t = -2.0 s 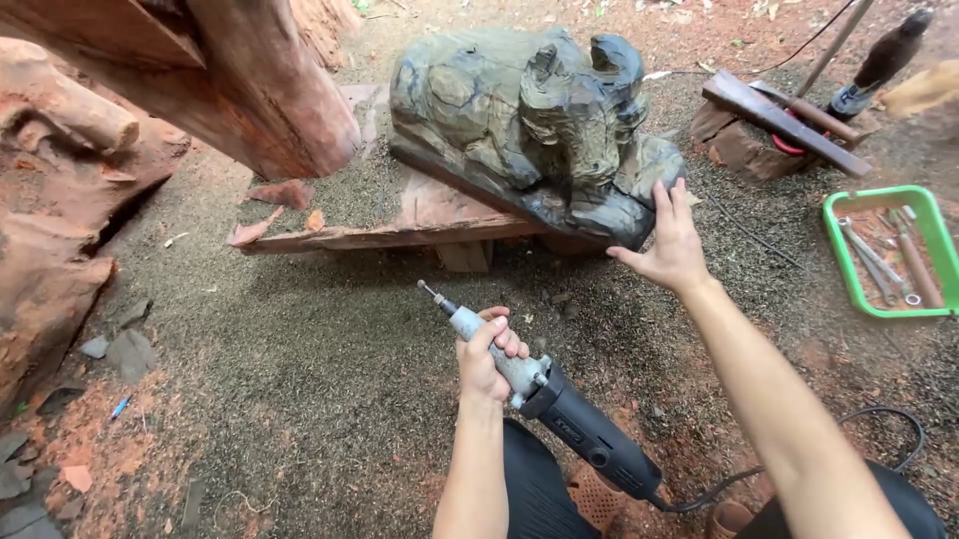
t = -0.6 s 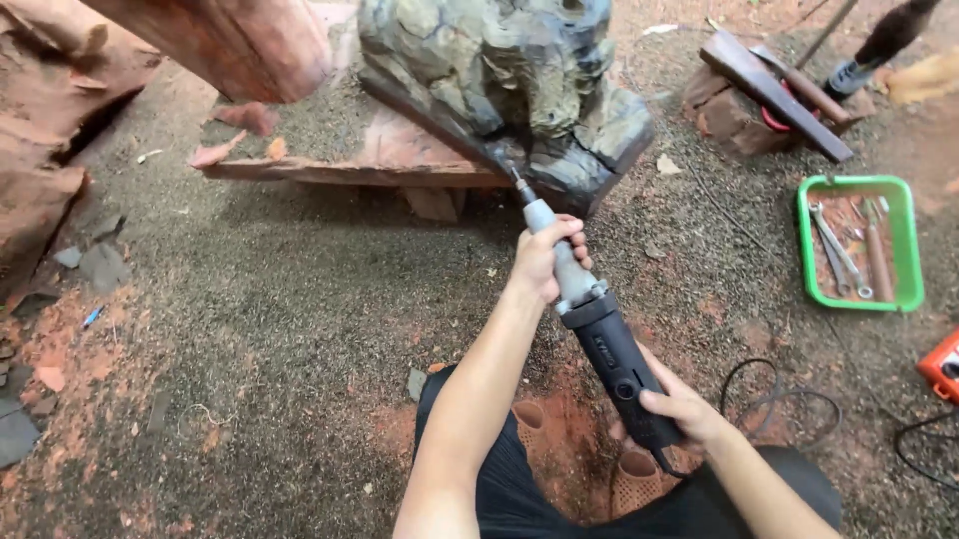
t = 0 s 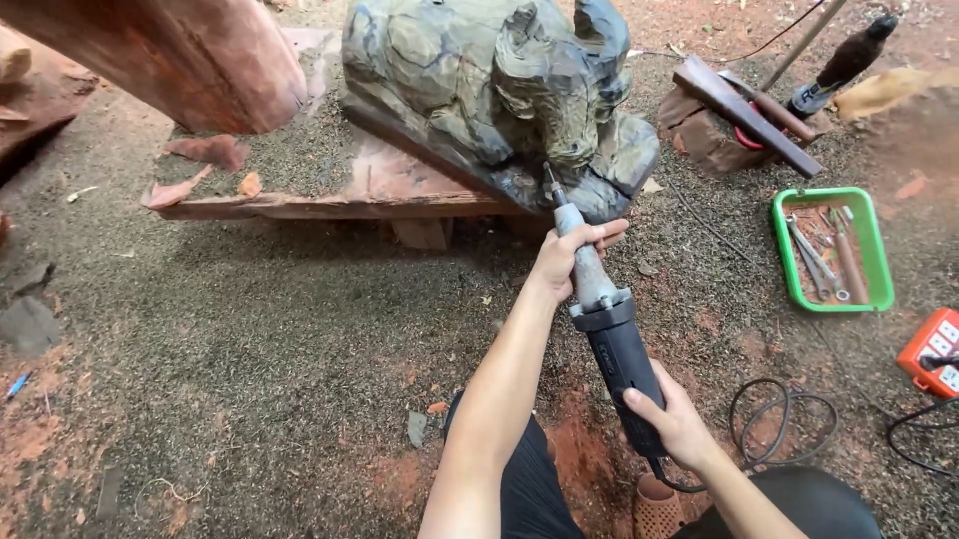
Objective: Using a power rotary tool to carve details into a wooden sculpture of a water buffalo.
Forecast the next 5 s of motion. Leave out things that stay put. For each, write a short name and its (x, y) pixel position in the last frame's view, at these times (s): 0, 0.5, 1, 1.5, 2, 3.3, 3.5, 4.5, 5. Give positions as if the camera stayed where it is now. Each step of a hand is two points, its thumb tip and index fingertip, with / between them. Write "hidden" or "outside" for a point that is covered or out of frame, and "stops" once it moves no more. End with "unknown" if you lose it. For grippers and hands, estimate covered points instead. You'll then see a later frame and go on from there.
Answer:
black and silver rotary tool: (607, 319) (606, 316) (605, 312) (605, 313) (605, 310) (606, 304) stops
left hand: (596, 235)/(597, 238) (595, 235)/(609, 227) (598, 231)/(598, 235) (596, 232)/(614, 218) (599, 229)/(617, 221) (602, 221)/(618, 212) (599, 222)/(612, 215) stops
right hand: (627, 396)/(621, 362) (627, 393)/(620, 359) (630, 389)/(619, 361) (624, 391)/(620, 356) (625, 390)/(617, 359) (639, 382)/(620, 370) (636, 376)/(616, 364) (631, 378)/(620, 361) (624, 377)/(615, 355)

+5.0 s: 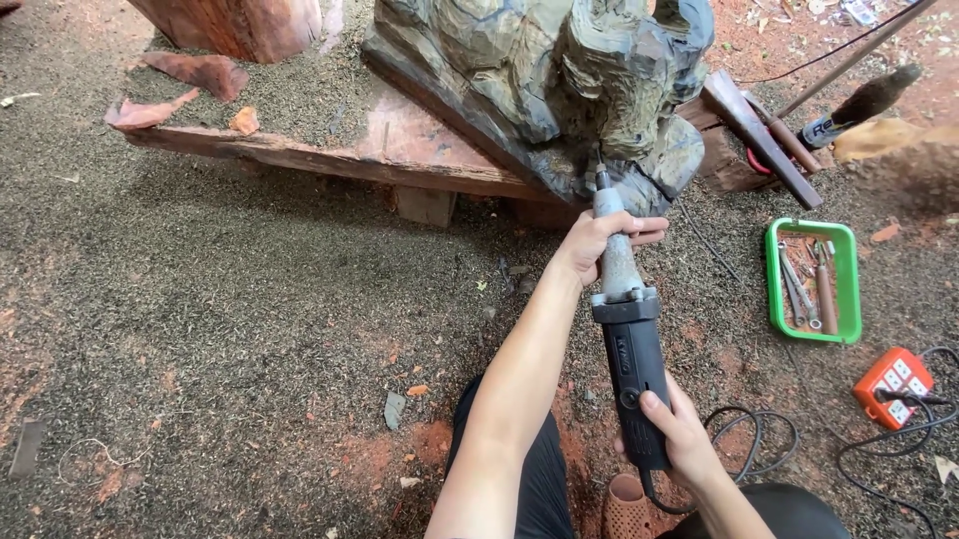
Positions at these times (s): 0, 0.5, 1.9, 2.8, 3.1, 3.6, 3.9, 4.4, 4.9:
black and silver rotary tool: (626, 311) (623, 311) (619, 306) (627, 320) (632, 330) (618, 314) (627, 323) (656, 328) (664, 321)
left hand: (630, 229)/(642, 221) (630, 229)/(643, 224) (627, 224)/(643, 210) (634, 240)/(657, 216) (630, 233)/(642, 217) (587, 221)/(590, 214) (604, 229)/(606, 220) (652, 227)/(669, 210) (655, 232)/(669, 211)
right hand: (642, 393)/(628, 368) (643, 394)/(625, 376) (624, 391)/(616, 372) (638, 404)/(628, 376) (669, 408)/(648, 366) (691, 494)/(688, 440) outside/(710, 511) (683, 419)/(686, 353) (689, 410)/(681, 363)

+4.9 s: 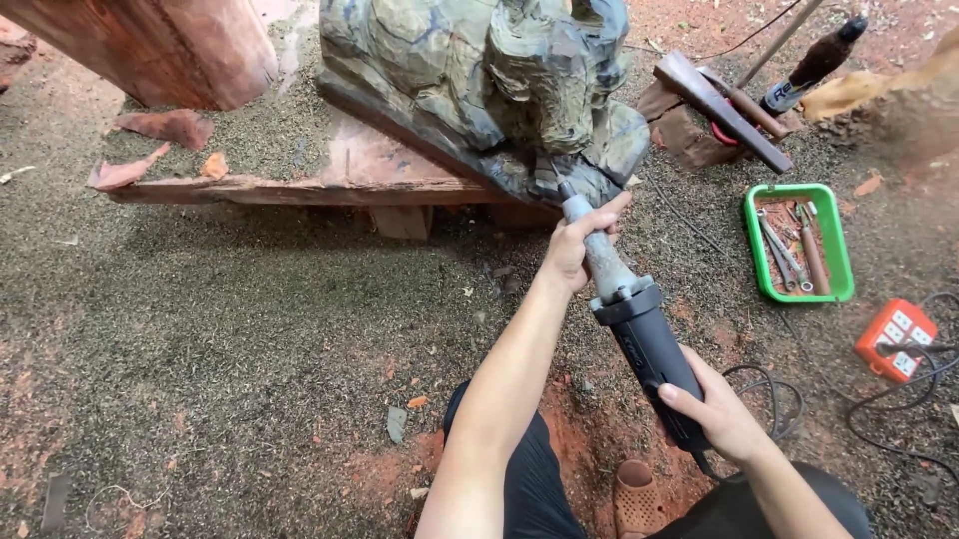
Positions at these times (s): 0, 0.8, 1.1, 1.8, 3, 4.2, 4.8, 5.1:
black and silver rotary tool: (629, 307) (622, 305) (617, 306) (620, 308) (611, 298) (613, 294) (613, 304) (612, 311)
right hand: (663, 393)/(654, 347) (654, 395)/(643, 350) (649, 394)/(639, 344) (649, 395)/(641, 353) (638, 386)/(629, 355) (636, 383)/(628, 347) (638, 393)/(627, 359) (636, 400)/(627, 369)

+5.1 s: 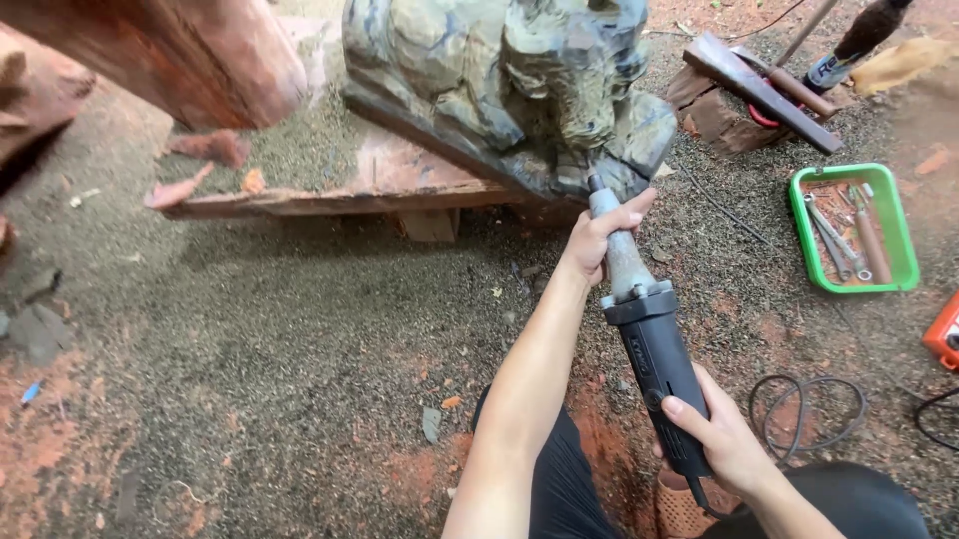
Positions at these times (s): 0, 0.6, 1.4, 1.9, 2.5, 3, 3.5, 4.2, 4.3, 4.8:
left hand: (631, 223)/(647, 195) (626, 233)/(647, 206) (615, 240)/(637, 207) (620, 237)/(639, 204) (624, 236)/(635, 206) (621, 236)/(638, 207) (613, 236)/(630, 222) (618, 242)/(636, 209) (619, 241)/(636, 219) (622, 240)/(633, 204)
right hand: (669, 403)/(661, 370) (669, 409)/(665, 368) (658, 410)/(662, 358) (661, 408)/(663, 356) (662, 406)/(663, 353) (660, 404)/(663, 350) (659, 400)/(663, 348) (674, 414)/(671, 356) (674, 413)/(667, 356) (660, 406)/(662, 357)

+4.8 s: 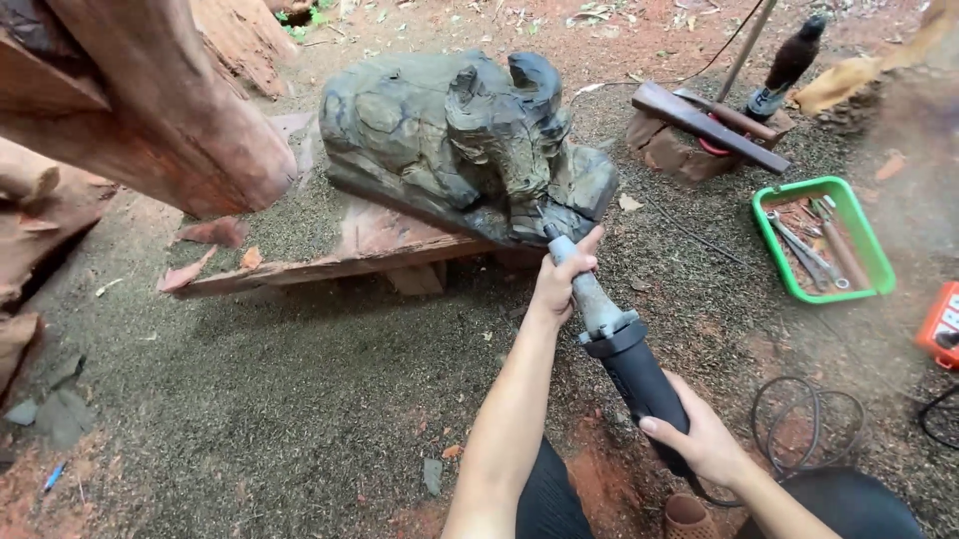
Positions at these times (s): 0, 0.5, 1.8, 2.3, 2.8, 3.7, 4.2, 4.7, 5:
black and silver rotary tool: (617, 340) (618, 335) (613, 333) (612, 329) (609, 322) (607, 319) (612, 330) stops
left hand: (588, 266)/(597, 232) (594, 259)/(599, 231) (600, 253)/(605, 226) (597, 248)/(604, 235) (596, 241)/(597, 233) (589, 238)/(598, 235) (596, 247)/(603, 238) (584, 250)/(603, 241) (587, 250)/(606, 237)
right hand: (646, 422)/(646, 373) (644, 419)/(641, 374) (633, 418)/(631, 369) (625, 433)/(625, 379) (617, 422)/(624, 373) (637, 415)/(624, 387) (640, 435)/(627, 392) (636, 437)/(624, 397) (634, 440)/(621, 398)

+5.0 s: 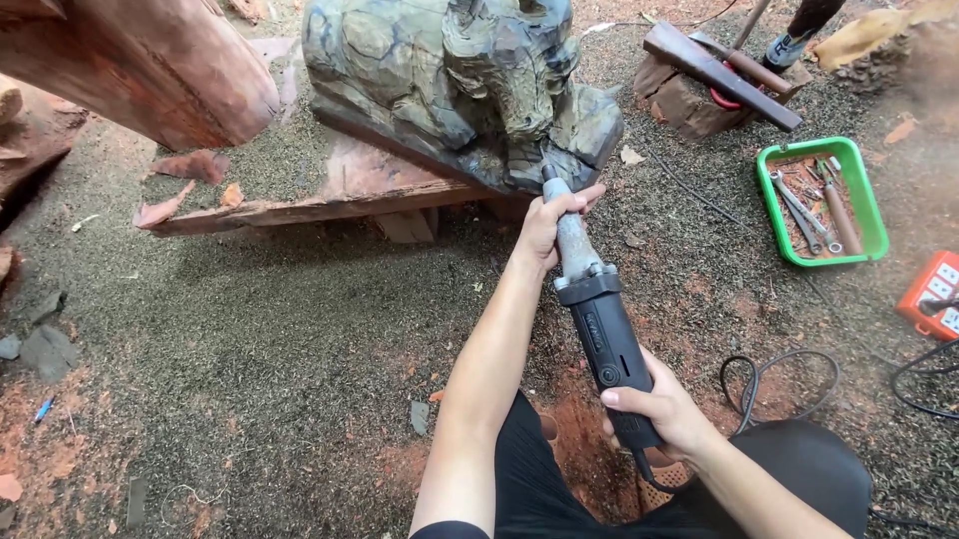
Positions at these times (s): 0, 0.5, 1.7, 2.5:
left hand: (575, 204)/(596, 191) (571, 200)/(593, 193) (599, 213)/(610, 203) (595, 207)/(609, 188)
right hand: (610, 397)/(601, 356) (606, 391)/(599, 354) (630, 416)/(609, 372) (644, 409)/(608, 358)

